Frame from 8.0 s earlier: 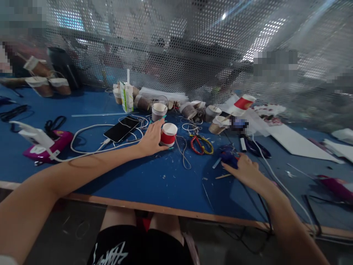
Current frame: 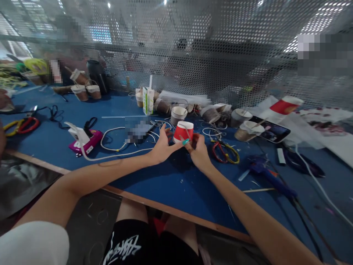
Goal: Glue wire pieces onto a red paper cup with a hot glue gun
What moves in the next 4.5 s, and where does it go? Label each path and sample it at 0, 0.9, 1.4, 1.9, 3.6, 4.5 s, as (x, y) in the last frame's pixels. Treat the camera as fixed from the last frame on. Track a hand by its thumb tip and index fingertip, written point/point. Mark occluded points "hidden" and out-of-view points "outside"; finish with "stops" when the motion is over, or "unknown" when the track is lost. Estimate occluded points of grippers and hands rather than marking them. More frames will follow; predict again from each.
red paper cup with wire: (184, 133) (183, 134) (182, 136) (182, 136) (178, 139) (184, 142)
blue hot glue gun: (269, 175) (269, 175) (269, 175) (269, 175) (269, 175) (264, 144)
left hand: (185, 142)/(166, 121) (186, 144)/(176, 117) (174, 134)/(178, 122) (178, 135)/(179, 125) (185, 143)/(179, 130) (189, 150)/(185, 136)
right hand: (180, 139)/(189, 134) (177, 143)/(186, 135) (176, 144)/(180, 133) (175, 146)/(179, 131) (218, 224)/(224, 205) (239, 146)/(247, 161)

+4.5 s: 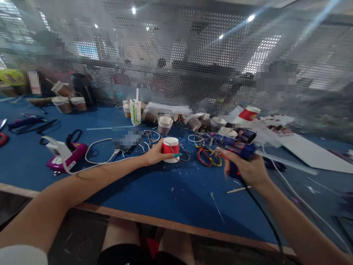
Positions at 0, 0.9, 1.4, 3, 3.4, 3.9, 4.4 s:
blue hot glue gun: (234, 146) (201, 166) (206, 158) (216, 153) (219, 154) (217, 155) (216, 157)
left hand: (177, 156)/(172, 143) (175, 158)/(167, 143) (174, 159)/(166, 141) (174, 154)/(154, 129) (186, 171)/(185, 156) unknown
right hand: (216, 149)/(225, 162) (189, 165)/(192, 169) (190, 158)/(192, 169) (199, 147)/(205, 166) (196, 148)/(203, 165) unknown

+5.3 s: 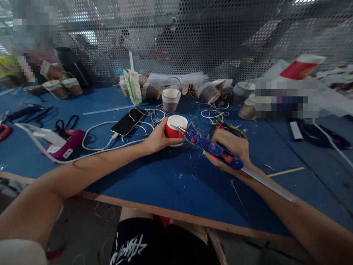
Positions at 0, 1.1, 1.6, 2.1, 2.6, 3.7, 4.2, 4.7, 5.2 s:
red paper cup with wire: (176, 130) (176, 130) (176, 130) (175, 130) (175, 130) (175, 130) (175, 131) (177, 133) (181, 140)
blue hot glue gun: (214, 149) (216, 149) (216, 149) (218, 148) (221, 148) (224, 143) (224, 130) (236, 135) (236, 135)
left hand: (183, 141)/(177, 124) (183, 142)/(177, 123) (183, 141)/(177, 122) (184, 141)/(179, 121) (184, 141)/(178, 121) (183, 141)/(178, 120) (183, 141)/(178, 117) (183, 136)/(177, 121) (185, 142)/(182, 127)
right hand: (203, 147)/(215, 151) (207, 146)/(220, 152) (207, 146)/(220, 152) (208, 145)/(221, 152) (210, 144)/(225, 152) (212, 143)/(229, 150) (218, 135)/(230, 126) (201, 142)/(211, 129) (198, 143)/(199, 146)

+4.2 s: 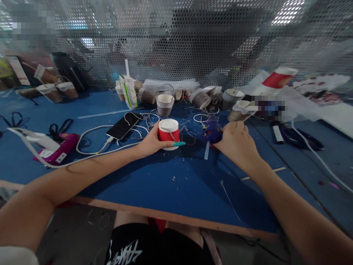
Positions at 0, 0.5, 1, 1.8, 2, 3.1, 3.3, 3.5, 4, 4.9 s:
red paper cup with wire: (169, 134) (171, 136) (174, 143) (174, 142) (174, 143) (173, 143) stops
blue hot glue gun: (213, 133) (221, 137) stops
left hand: (176, 144)/(171, 121) (176, 139)/(171, 125) (178, 145)/(175, 130) (173, 139)/(175, 129) (172, 142)/(174, 128) (173, 144)/(175, 128) (173, 143)/(176, 129) (173, 145)/(177, 129) (173, 144)/(176, 129) (177, 160)/(177, 129)
right hand: (209, 138)/(219, 129) (192, 145)/(201, 132) (190, 145)/(190, 148) (201, 139)/(203, 154) (199, 137)/(201, 153) (197, 136)/(199, 151) (196, 136)/(198, 152) (195, 137)/(197, 151) (196, 136)/(196, 150) (191, 137)/(193, 150)

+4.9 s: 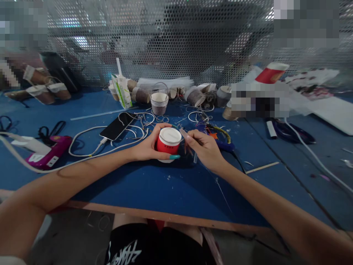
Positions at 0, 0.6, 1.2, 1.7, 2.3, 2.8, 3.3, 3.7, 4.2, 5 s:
red paper cup with wire: (168, 144) (169, 145) (165, 136) (165, 134) (165, 134) (166, 135) (167, 135) (171, 135) (167, 136) (165, 133)
blue hot glue gun: (213, 136) (213, 136) (213, 136) (213, 136) (213, 136) (213, 136) (213, 136) (213, 136) (213, 136) (205, 136)
left hand: (171, 158)/(171, 128) (171, 160)/(173, 129) (173, 145)/(164, 125) (174, 143)/(160, 124) (173, 144)/(161, 124) (173, 144)/(162, 124) (173, 147)/(167, 126) (172, 149)/(173, 124) (173, 154)/(172, 121) (170, 142)/(163, 125)
right hand: (184, 135)/(187, 148) (183, 136)/(187, 147) (200, 129)/(195, 126) (190, 152)/(192, 151) (187, 151)/(188, 153) (186, 153)/(187, 155) (198, 142)/(206, 130) (181, 146)/(183, 125) (174, 148)/(180, 128) (203, 146)/(210, 135)

